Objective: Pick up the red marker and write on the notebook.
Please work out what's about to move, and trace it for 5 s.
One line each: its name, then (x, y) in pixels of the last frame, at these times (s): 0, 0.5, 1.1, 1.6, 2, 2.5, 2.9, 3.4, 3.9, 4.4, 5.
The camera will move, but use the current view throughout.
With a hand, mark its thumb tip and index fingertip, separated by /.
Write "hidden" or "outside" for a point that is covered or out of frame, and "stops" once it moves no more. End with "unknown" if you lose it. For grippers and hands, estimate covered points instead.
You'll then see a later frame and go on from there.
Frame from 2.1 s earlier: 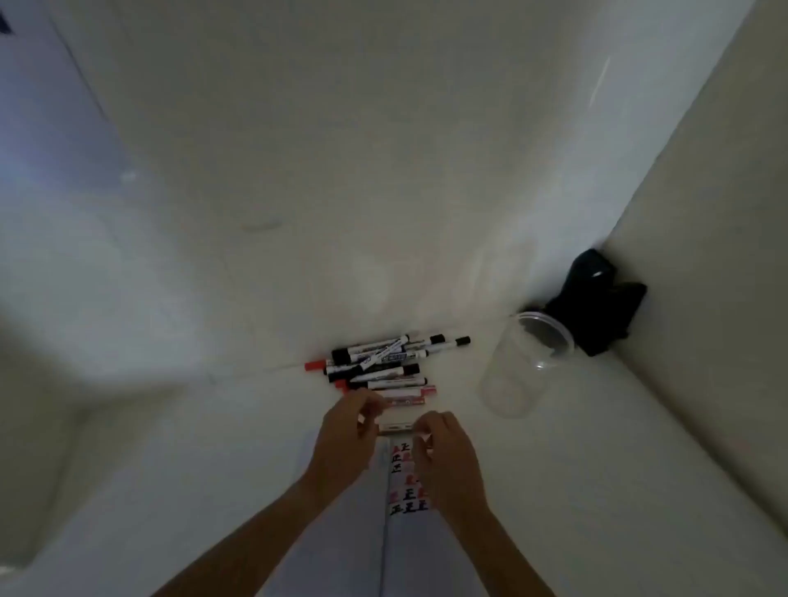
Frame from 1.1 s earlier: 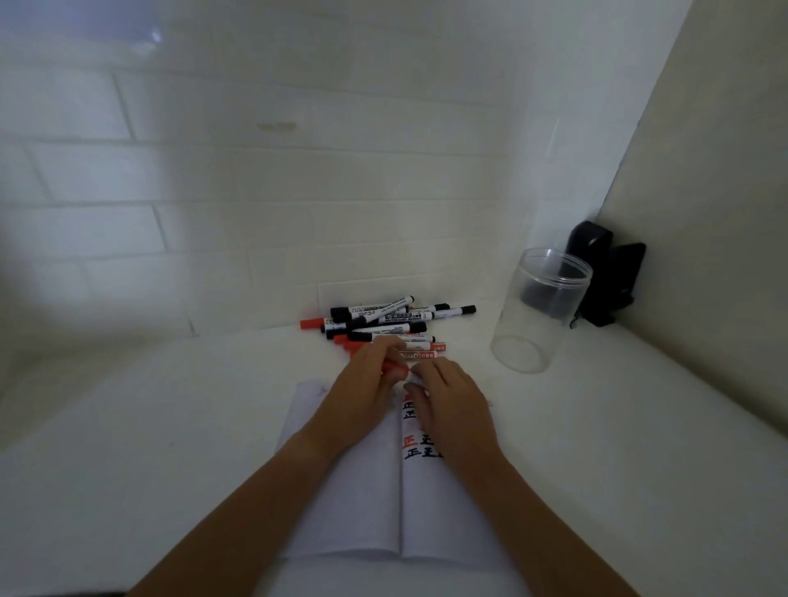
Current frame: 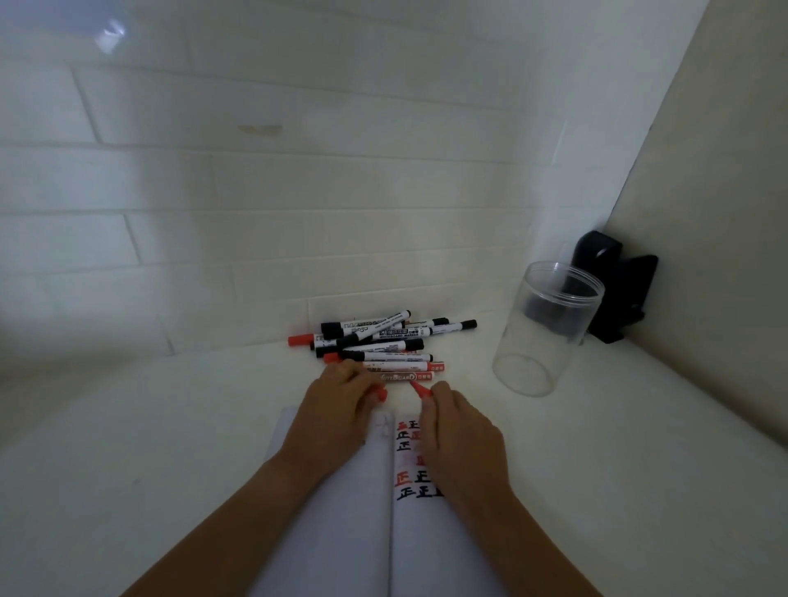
red marker with printed white barrel: (441, 407) (479, 387) (475, 431) (477, 482) (469, 480) (468, 480) (470, 479) (465, 484) (485, 465) (474, 440) (447, 439)
left hand: (376, 388)/(382, 389) (401, 435)/(398, 379) (411, 445)/(408, 387) (408, 449)/(407, 383) (409, 452)/(405, 384) (409, 451)/(404, 382) (408, 451)/(404, 384) (407, 452)/(402, 383) (378, 402)/(391, 389) (397, 415)/(419, 393) (414, 425)/(430, 402)
right hand: (426, 396)/(430, 405) (457, 395)/(450, 387) (445, 419)/(446, 418) (438, 476)/(454, 487) (432, 472)/(447, 483) (433, 475)/(447, 481) (439, 475)/(452, 483) (430, 478)/(445, 487) (447, 453)/(460, 471) (460, 429)/(447, 427) (443, 432)/(429, 423)

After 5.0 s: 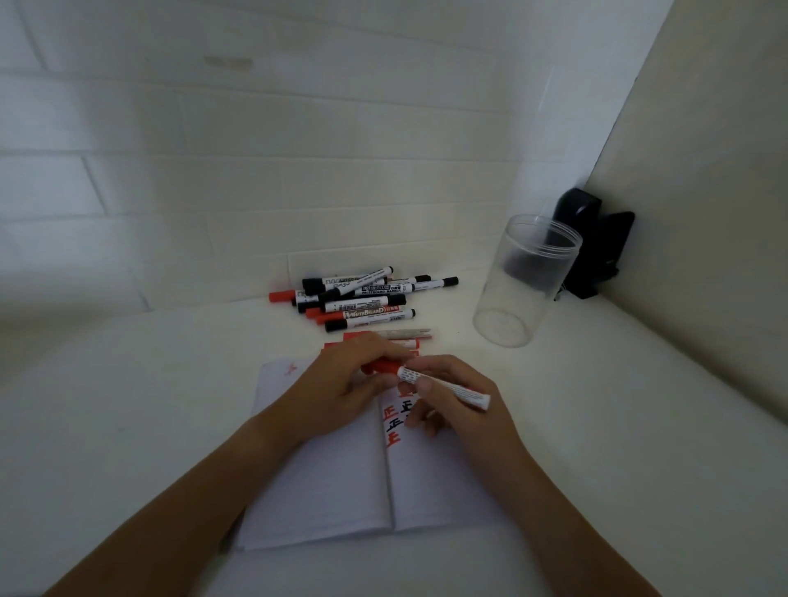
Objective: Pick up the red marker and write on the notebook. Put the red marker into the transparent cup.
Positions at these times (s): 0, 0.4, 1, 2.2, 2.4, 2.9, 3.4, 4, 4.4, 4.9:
red marker with printed white barrel: (428, 383) (417, 391) (402, 385) (556, 203) (562, 199) (522, 245) (503, 315) (495, 332) (523, 333) (526, 339)
red marker with red-labelled barrel: (383, 344) (383, 344) (383, 344) (383, 344) (383, 344) (383, 344) (383, 344) (403, 347) (406, 350) (412, 358)
transparent plastic cup: (527, 281) (527, 281) (527, 281) (527, 281) (527, 281) (527, 281) (493, 320) (507, 309) (526, 316) (532, 324)
left hand: (396, 371)/(412, 350) (404, 380)/(409, 360) (397, 381)/(401, 383) (400, 370)/(406, 335) (400, 370)/(405, 339) (398, 361)/(407, 343) (395, 358)/(400, 341) (352, 339)/(369, 333) (352, 342)/(366, 334) (354, 337)/(362, 334)
right hand: (424, 375)/(411, 368) (417, 394)/(414, 387) (403, 388)/(409, 397) (548, 206)/(556, 205) (562, 198)/(567, 204) (518, 235)/(530, 239) (505, 256)/(510, 261) (455, 351)/(540, 309) (486, 354)/(565, 323) (437, 366)/(427, 343)

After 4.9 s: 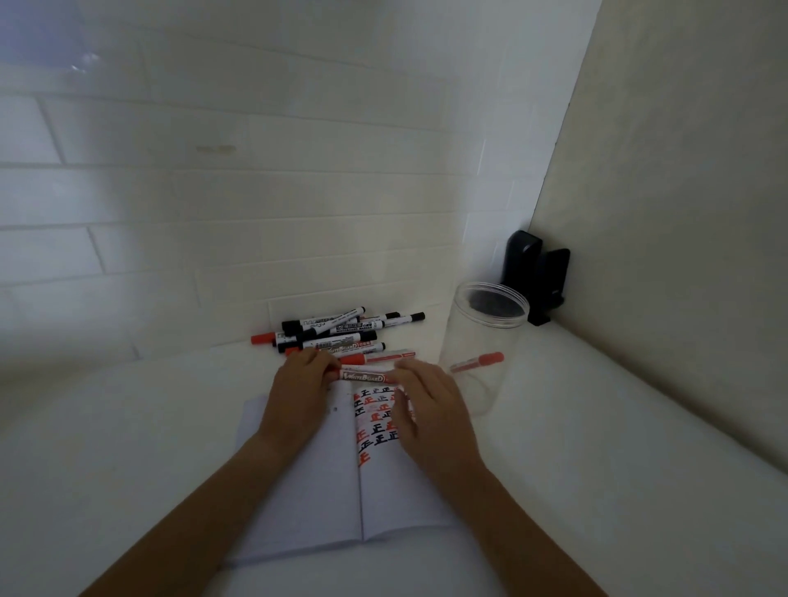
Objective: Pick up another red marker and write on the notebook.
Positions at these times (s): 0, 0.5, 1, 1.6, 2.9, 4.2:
red marker with red-labelled barrel: (362, 375) (381, 390) (378, 399) (380, 398) (406, 405) (427, 424)
left hand: (329, 372)/(336, 368) (372, 385)/(372, 382) (356, 395)/(361, 399) (356, 393)/(362, 397) (348, 400)/(359, 382) (360, 436)/(374, 411)
right hand: (400, 391)/(391, 371) (383, 396)/(378, 384) (375, 404)/(374, 391) (380, 399)/(384, 402) (427, 398)/(398, 380) (398, 425)/(410, 438)

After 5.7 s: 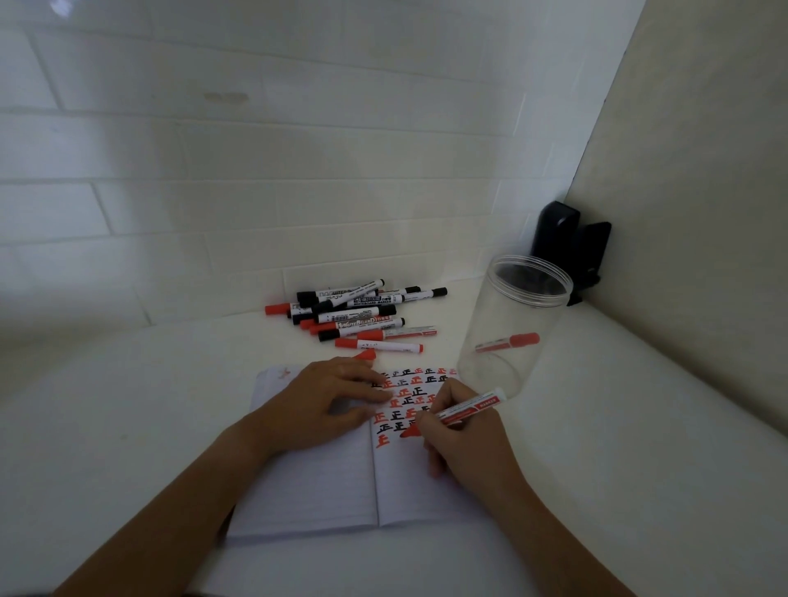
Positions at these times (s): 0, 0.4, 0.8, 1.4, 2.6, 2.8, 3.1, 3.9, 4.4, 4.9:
red marker with red-labelled barrel: (457, 414) (452, 415) (452, 413) (450, 414) (461, 394) (459, 391) (440, 391) (438, 391) (412, 396) (412, 405)
left hand: (374, 404)/(390, 389) (373, 397)/(390, 386) (373, 399)/(390, 387) (373, 399)/(390, 387) (358, 357)/(356, 348) (366, 355)/(368, 344) (354, 355)/(355, 352) (377, 377)/(387, 374) (391, 380)/(395, 384) (402, 401)/(392, 400)
right hand: (425, 413)/(440, 424) (417, 412)/(432, 424) (420, 413)/(436, 424) (420, 412)/(433, 424) (433, 389)/(444, 402) (424, 385)/(437, 391) (431, 375)/(418, 374) (434, 373)/(422, 375) (406, 400)/(408, 391) (405, 408)/(410, 404)

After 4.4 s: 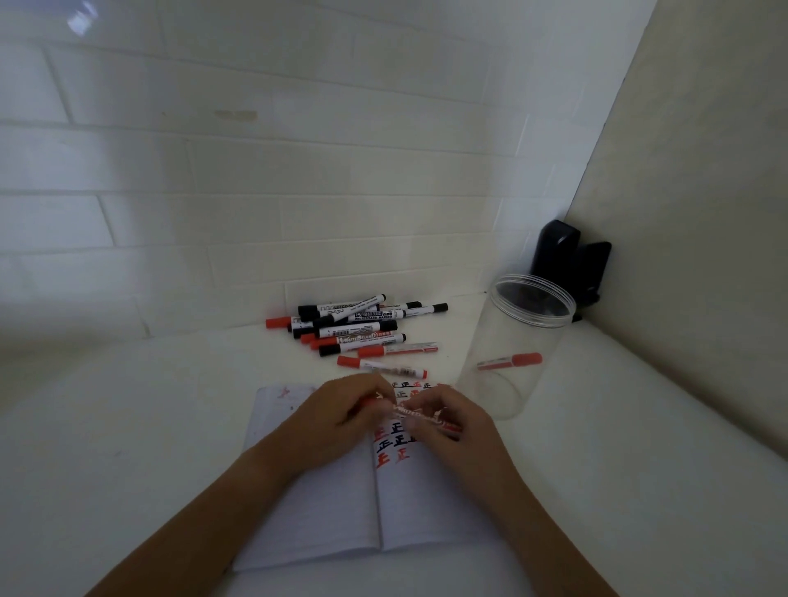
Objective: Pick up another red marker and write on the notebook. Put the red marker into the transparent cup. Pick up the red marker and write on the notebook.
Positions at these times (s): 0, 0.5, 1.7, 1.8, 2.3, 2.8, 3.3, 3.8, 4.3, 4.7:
red marker with red-labelled barrel: (414, 415) (414, 424) (493, 366) (500, 371) (510, 366) stops
white marker with red cap and red end: (383, 368) (383, 368) (383, 368) (383, 368) (385, 369) (392, 394) (397, 413) (420, 411) (446, 408) (462, 427)
left hand: (393, 398)/(397, 402) (404, 421)/(394, 419) (383, 404)/(387, 394) (382, 399)/(387, 392) (360, 386)/(367, 368) (382, 397)/(383, 396) (372, 420)/(382, 422) (364, 406)/(373, 409) (388, 457)/(371, 380) (386, 449)/(385, 381)
right hand: (408, 420)/(411, 410) (407, 427)/(413, 424) (535, 293)/(518, 296) (537, 292)/(528, 287) (404, 368)/(400, 363) (407, 402)/(404, 388) (398, 414)/(396, 405) (420, 396)/(430, 409) (455, 378)/(423, 362) (424, 407)/(432, 399)

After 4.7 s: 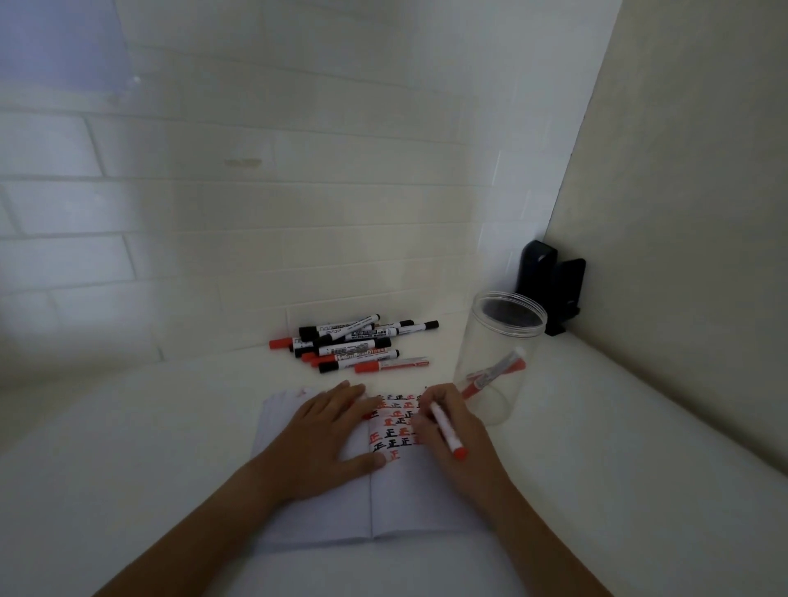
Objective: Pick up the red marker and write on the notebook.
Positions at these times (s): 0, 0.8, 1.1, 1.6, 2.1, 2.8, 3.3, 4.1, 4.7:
white marker with red cap and red end: (445, 426) (412, 428) (438, 416) (453, 409) (454, 413) (450, 412) (452, 414) (453, 414) (420, 419)
open lined notebook: (371, 465) (369, 441) stops
left hand: (381, 453)/(379, 392) (366, 422)/(361, 381) (369, 431)/(373, 394) (376, 445)/(376, 398) (374, 448)/(378, 401) (375, 447)/(378, 402) (375, 446)/(378, 401) (375, 449)/(377, 401) (351, 407)/(366, 398)
right hand: (414, 413)/(421, 406) (376, 443)/(389, 397) (423, 398)/(406, 404) (417, 413)/(430, 420) (420, 411)/(430, 422) (418, 413)/(429, 424) (421, 413)/(430, 424) (422, 417)/(434, 427) (411, 412)/(403, 400)

